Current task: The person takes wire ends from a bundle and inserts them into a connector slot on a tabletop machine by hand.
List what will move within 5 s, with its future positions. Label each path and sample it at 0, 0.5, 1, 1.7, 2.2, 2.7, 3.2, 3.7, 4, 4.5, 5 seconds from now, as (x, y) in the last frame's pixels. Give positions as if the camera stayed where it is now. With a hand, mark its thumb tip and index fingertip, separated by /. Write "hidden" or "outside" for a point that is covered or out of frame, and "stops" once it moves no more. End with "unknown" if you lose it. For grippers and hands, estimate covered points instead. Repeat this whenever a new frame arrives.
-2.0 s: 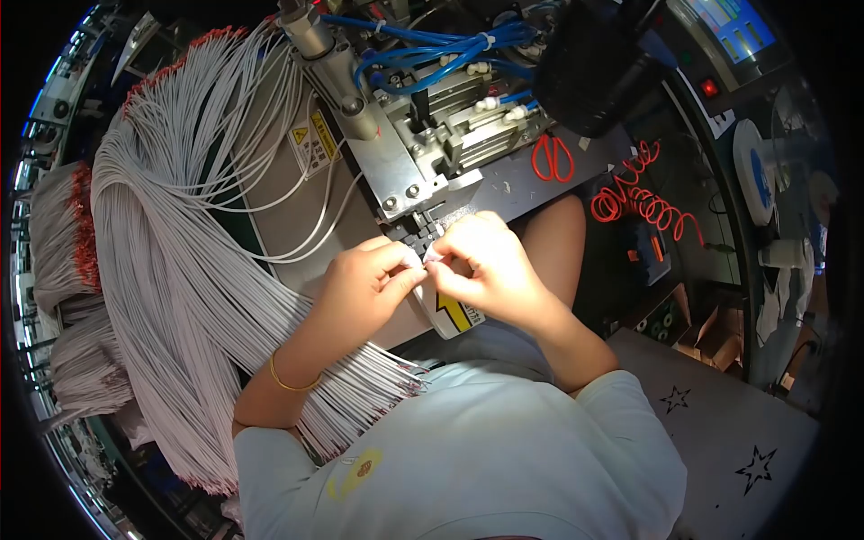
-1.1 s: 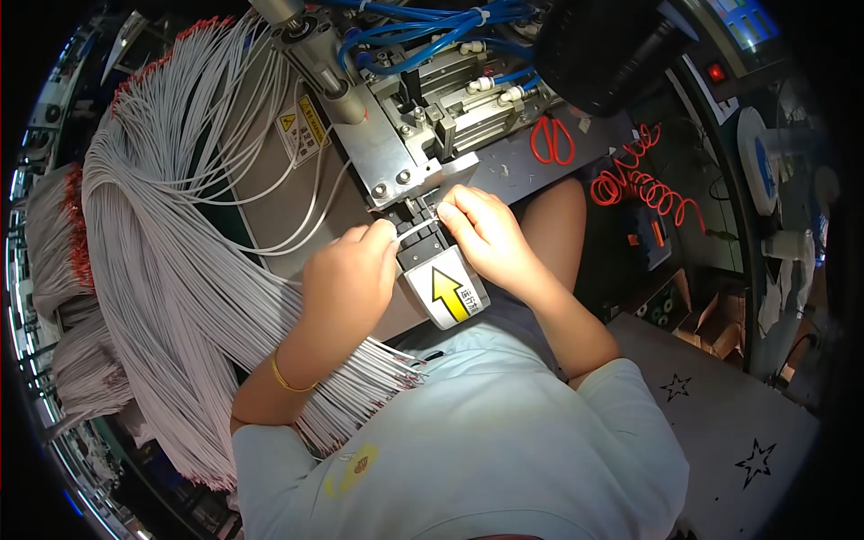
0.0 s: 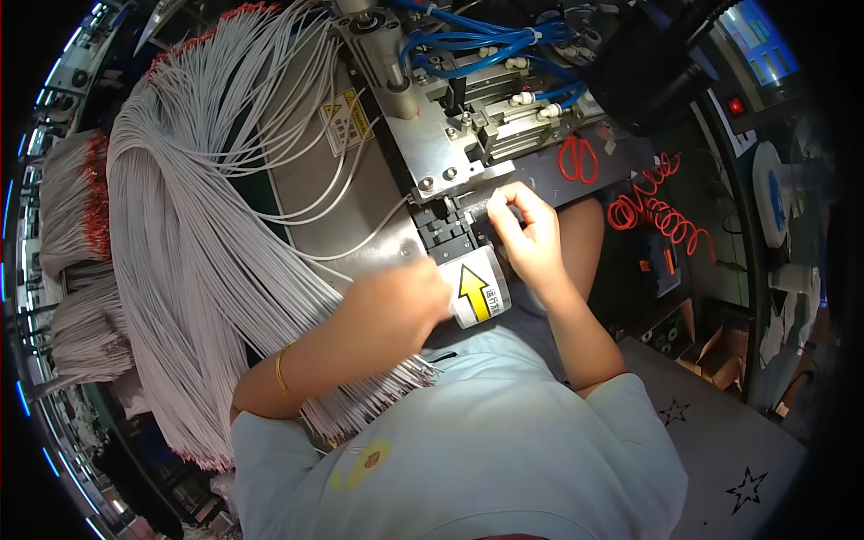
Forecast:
white cable with stripped end: (337, 275) (453, 237) (462, 242) (457, 224) (455, 225) (468, 222) (379, 191) stops
white cable with stripped end: hidden hidden hidden hidden hidden hidden (444, 234) (440, 235) (443, 237) (440, 235) (445, 251)
left hand: (439, 320)/(428, 313) (443, 250)/(434, 246) (448, 257)/(442, 254) (427, 245)/(418, 236) (460, 263)/(451, 244) (452, 266)/(449, 250) (444, 262)/(440, 255) (438, 244)/(433, 247) (435, 250)/(429, 250) (435, 248)/(434, 253) (439, 261)/(434, 256)
right hand: (484, 207)/(488, 209) (461, 243)/(467, 236) (466, 245)/(469, 241) (479, 210)/(484, 217) (478, 208)/(482, 208) (480, 207)/(487, 212) (476, 222)/(479, 219) (454, 244)/(456, 234) (454, 244)/(456, 232) (451, 244)/(451, 233) (455, 248)/(456, 241)

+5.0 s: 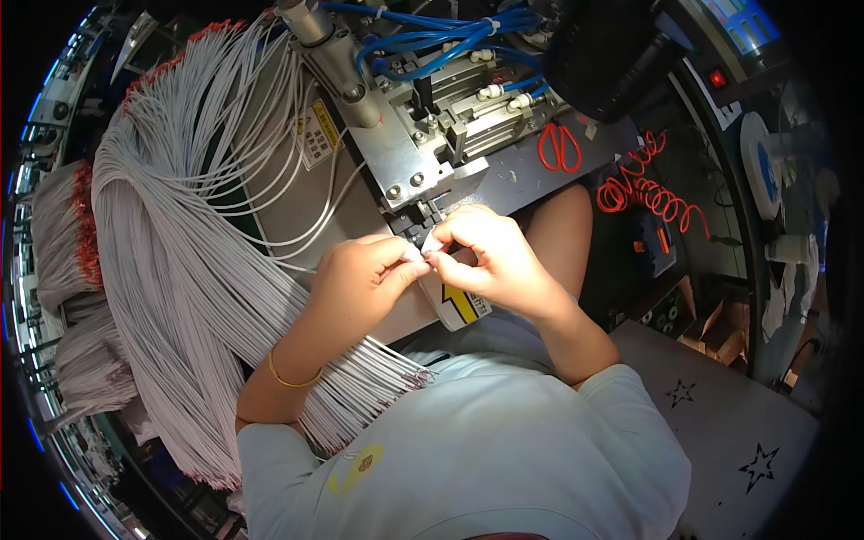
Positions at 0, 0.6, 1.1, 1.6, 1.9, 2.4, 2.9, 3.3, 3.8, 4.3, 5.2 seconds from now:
white cable with stripped end: (423, 258) (421, 250) (419, 245) (416, 242) (424, 251) (421, 238) (426, 232) (422, 234) (425, 232) (333, 230) (333, 230)
left hand: (417, 268)/(412, 264) (415, 259)/(412, 257) (416, 255)/(414, 259) (415, 255)/(413, 260) (421, 259)/(414, 263) (417, 254)/(414, 252) (404, 250)/(393, 245) (431, 267)/(421, 257) (436, 265)/(428, 249) (427, 350)/(420, 336) (426, 253)/(413, 257)
right hand: (431, 254)/(433, 247) (433, 254)/(430, 246) (433, 254)/(429, 242) (429, 253)/(429, 245) (431, 253)/(433, 249) (434, 233)/(440, 233) (453, 211)/(461, 219) (453, 210)/(462, 214) (450, 206)/(459, 211) (473, 193)/(474, 210) (437, 252)/(439, 244)

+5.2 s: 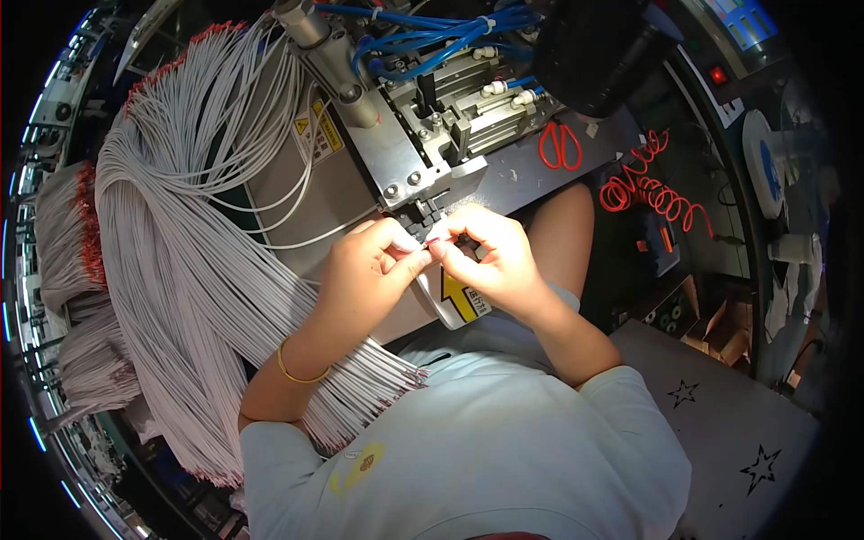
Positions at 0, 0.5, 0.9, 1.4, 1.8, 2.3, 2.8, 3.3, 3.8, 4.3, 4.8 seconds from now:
white cable with stripped end: (421, 247) (428, 242) (429, 239) (430, 237) (429, 229) (423, 232) (325, 209) stops
left hand: (426, 252)/(414, 255) (426, 259)/(425, 259) (427, 254)/(428, 253) (430, 255)/(428, 250) (407, 250)/(397, 244) (435, 261)/(432, 243) (424, 352)/(412, 347) (427, 250)/(425, 246) (427, 256)/(425, 269) (432, 255)/(429, 260) (425, 254)/(421, 257)
right hand: (436, 250)/(439, 243) (449, 249)/(447, 236) (442, 248)/(439, 241) (444, 235)/(441, 232) (452, 211)/(459, 216) (452, 206)/(459, 211) (468, 202)/(472, 206) (441, 246)/(446, 237) (443, 250)/(445, 240) (445, 251)/(445, 244) (443, 248)/(446, 237)

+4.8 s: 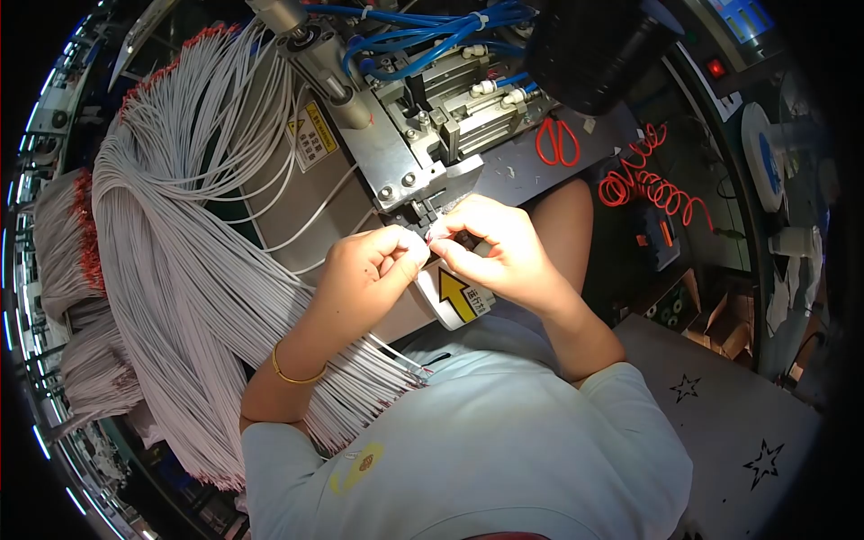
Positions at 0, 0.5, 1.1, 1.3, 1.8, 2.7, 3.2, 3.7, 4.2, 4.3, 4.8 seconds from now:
white cable with stripped end: (425, 242) (425, 243) (422, 244) (429, 243) (421, 231) (412, 233) (304, 213) stops
small bunch of white cables: hidden hidden hidden hidden hidden hidden (336, 304) (394, 243) stops
left hand: (420, 255)/(416, 259) (416, 258)/(414, 260) (419, 253)/(416, 255) (415, 252)/(409, 248) (398, 248)/(386, 248) (377, 249)/(364, 238) (400, 367)/(395, 353) (424, 249)/(411, 264) (425, 256)/(417, 263) stops

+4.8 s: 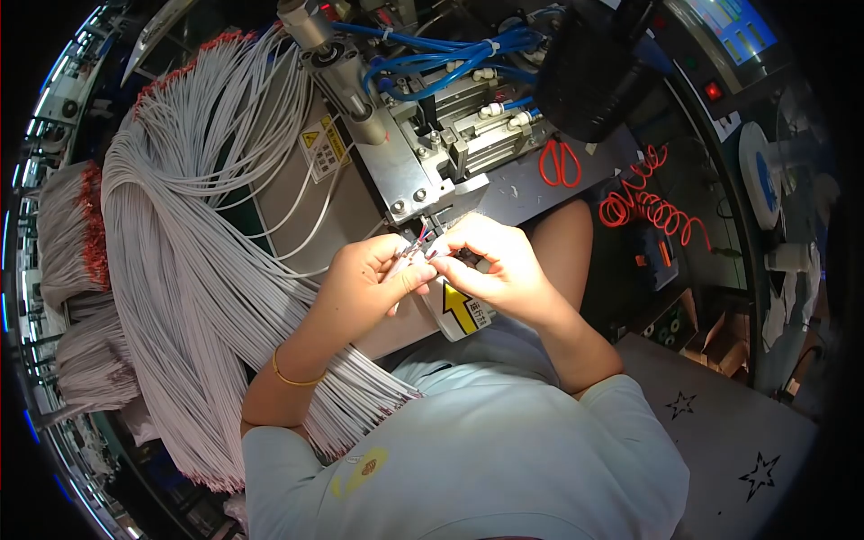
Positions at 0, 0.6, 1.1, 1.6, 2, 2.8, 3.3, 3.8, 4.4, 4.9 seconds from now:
small bunch of white cables: (404, 258) (403, 259) (397, 264) (398, 257) (408, 260) (427, 291) (430, 285) (406, 262) stops
left hand: (432, 270)/(425, 271) (430, 271)/(423, 271) (422, 264)/(412, 271) (413, 264)/(400, 264) (410, 268)/(405, 259) (426, 294)/(437, 254) (425, 287)/(438, 247) (430, 269)/(414, 269) (429, 269)/(412, 272) (428, 265)/(418, 269)
right hand: (439, 264)/(439, 256) (438, 263)/(439, 256) (440, 259)/(446, 258) (458, 224)/(460, 230) (451, 224)/(461, 232) (450, 220)/(460, 225) (448, 225)/(457, 232) (438, 250)/(440, 240) (433, 265)/(435, 259) (438, 255)/(445, 253)

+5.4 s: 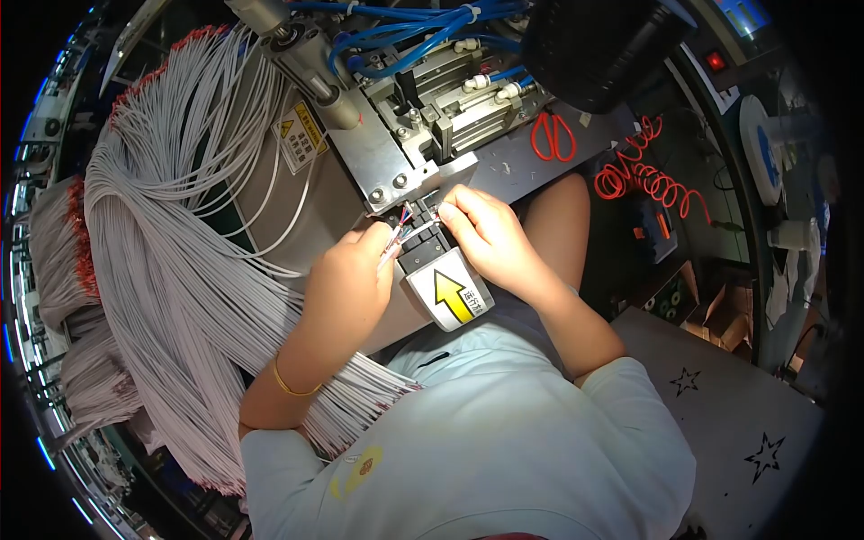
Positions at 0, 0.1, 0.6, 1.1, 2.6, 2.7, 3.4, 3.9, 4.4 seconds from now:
small bunch of white cables: (390, 243) (393, 250) (416, 264) (387, 255) (385, 260) (385, 259) (388, 241) (382, 240) (383, 253)
left hand: (393, 255)/(386, 242) (398, 260)/(395, 234) (419, 271)/(422, 237) (418, 256)/(404, 262) (414, 255)/(408, 254) (414, 253)/(404, 251) (396, 247)/(382, 250) (406, 257)/(390, 261) (404, 253)/(384, 257)
right hand: (443, 213)/(449, 215) (443, 212)/(447, 214) (444, 216)/(448, 216) (426, 245)/(426, 231) (429, 229)/(436, 232) (433, 226)/(438, 229) (441, 204)/(450, 206) (429, 220)/(438, 214) (416, 247)/(417, 238)

